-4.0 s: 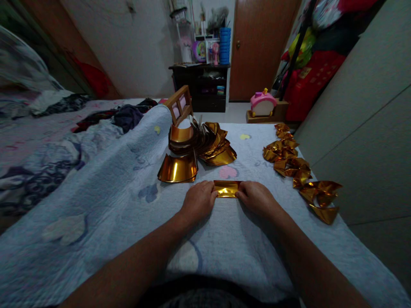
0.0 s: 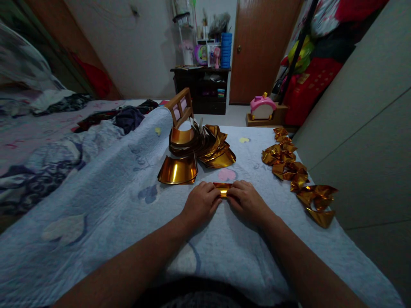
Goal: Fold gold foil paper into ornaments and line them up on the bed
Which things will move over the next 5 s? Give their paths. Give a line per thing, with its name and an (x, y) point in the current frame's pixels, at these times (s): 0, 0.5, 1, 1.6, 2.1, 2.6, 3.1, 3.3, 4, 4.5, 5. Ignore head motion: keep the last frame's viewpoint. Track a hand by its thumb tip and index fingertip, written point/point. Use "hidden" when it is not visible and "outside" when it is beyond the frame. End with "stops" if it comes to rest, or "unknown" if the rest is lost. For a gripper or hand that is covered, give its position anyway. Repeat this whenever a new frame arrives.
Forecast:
gold foil sheet with white backing: (225, 190) (225, 192) (228, 187) (229, 184) (231, 184) (232, 185) (232, 184) (232, 184) (218, 176) (225, 184) (225, 187)
left hand: (220, 199)/(220, 198) (221, 195)/(220, 198) (216, 187)/(218, 190) (217, 186)/(218, 188) (216, 188)/(220, 189) (218, 191)/(222, 191) (217, 189)/(224, 187) (220, 193)/(228, 190) (223, 185)/(226, 184) (224, 185)/(225, 183) (215, 181)/(209, 170)
right hand: (228, 196)/(227, 199) (228, 193)/(228, 197) (240, 182)/(243, 181) (242, 179)/(248, 174) (238, 183)/(237, 183) (240, 185)/(233, 183) (239, 181)/(234, 181) (239, 180)/(233, 181) (232, 196)/(225, 187) (239, 181)/(239, 188) (237, 181)/(239, 188)

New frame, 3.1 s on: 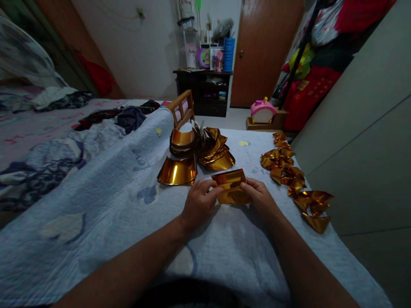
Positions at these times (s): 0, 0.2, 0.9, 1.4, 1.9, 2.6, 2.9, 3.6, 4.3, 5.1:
gold foil sheet with white backing: (231, 187) (231, 187) (218, 179) (224, 187) (224, 189) (225, 190) (224, 190) (227, 193) stops
left hand: (216, 192)/(223, 190) (218, 196)/(226, 192) (222, 187)/(225, 186) (223, 187)/(224, 185) (214, 183)/(208, 172) (216, 187)/(218, 187) (216, 187)/(217, 187) (218, 190)/(220, 189) (215, 191)/(220, 192) (221, 198)/(226, 195)
right hand: (238, 184)/(233, 184) (238, 183)/(232, 184) (231, 199)/(224, 190) (238, 184)/(238, 191) (236, 184)/(237, 191) (235, 184)/(238, 193) (235, 185)/(238, 193) (237, 186)/(239, 180) (237, 192)/(233, 192) (235, 193)/(231, 195)

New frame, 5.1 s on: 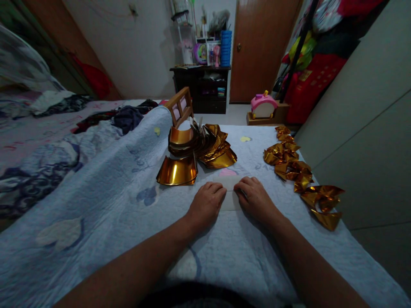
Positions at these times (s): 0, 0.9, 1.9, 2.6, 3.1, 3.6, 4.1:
left hand: (223, 196)/(229, 193) (221, 198)/(228, 192) (227, 204)/(229, 194) (227, 195)/(229, 193) (230, 211)/(229, 193) (221, 197)/(222, 199) (219, 188)/(219, 195)
right hand: (238, 191)/(234, 193) (243, 210)/(233, 196) (237, 210)/(233, 195) (245, 201)/(233, 192) (243, 199)/(234, 196) (239, 196)/(235, 201) (236, 191)/(235, 199)

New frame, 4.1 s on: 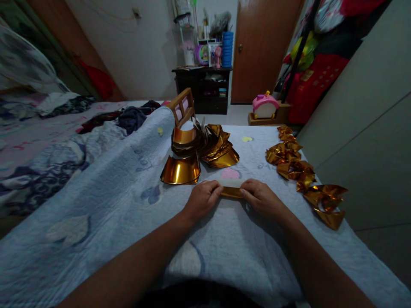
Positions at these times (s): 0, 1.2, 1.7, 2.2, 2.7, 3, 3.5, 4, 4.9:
gold foil sheet with white backing: (231, 190) (230, 191) (231, 190) (232, 189) (232, 184) (233, 183) (231, 183) stops
left hand: (222, 187)/(222, 194) (222, 194)/(217, 187) (224, 196)/(224, 189) (226, 197)/(227, 194) (230, 199)/(232, 183) (230, 200)/(233, 182) (225, 188)/(230, 181) (223, 185)/(223, 175) (229, 189)/(229, 181)
right hand: (239, 190)/(238, 198) (241, 193)/(241, 195) (242, 194)/(242, 194) (242, 194)/(244, 195) (244, 187)/(246, 189) (245, 186)/(246, 187) (243, 186)/(247, 189) (238, 186)/(243, 173) (238, 188)/(238, 188)

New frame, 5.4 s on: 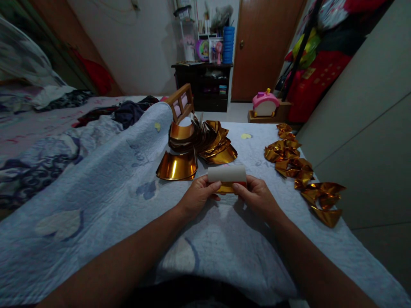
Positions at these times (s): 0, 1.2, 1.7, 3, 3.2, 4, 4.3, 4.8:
gold foil sheet with white backing: (227, 179) (227, 188) (228, 190) (228, 191) (229, 191) (224, 189) stops
left hand: (225, 183)/(227, 178) (220, 191)/(220, 171) (222, 191)/(226, 196) (223, 196)/(224, 197) (227, 199)/(225, 197) (218, 192)/(216, 181) (219, 194)/(216, 176) (221, 195)/(219, 173)
right hand: (232, 186)/(230, 186) (236, 188)/(238, 173) (236, 188)/(233, 188) (233, 195)/(230, 198) (233, 195)/(231, 198) (235, 190)/(236, 192) stops

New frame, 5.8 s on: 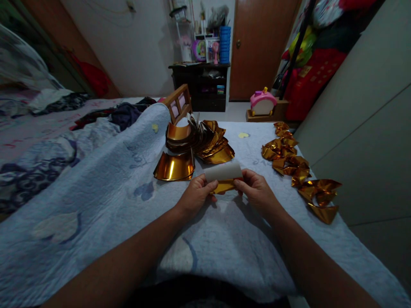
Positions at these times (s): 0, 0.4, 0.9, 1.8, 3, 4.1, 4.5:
right hand: (233, 182)/(233, 181) (232, 183)/(231, 181) (232, 182)/(231, 184) (235, 178)/(236, 176) (233, 180)/(238, 183) (234, 179)/(236, 184) (235, 184)/(239, 191)

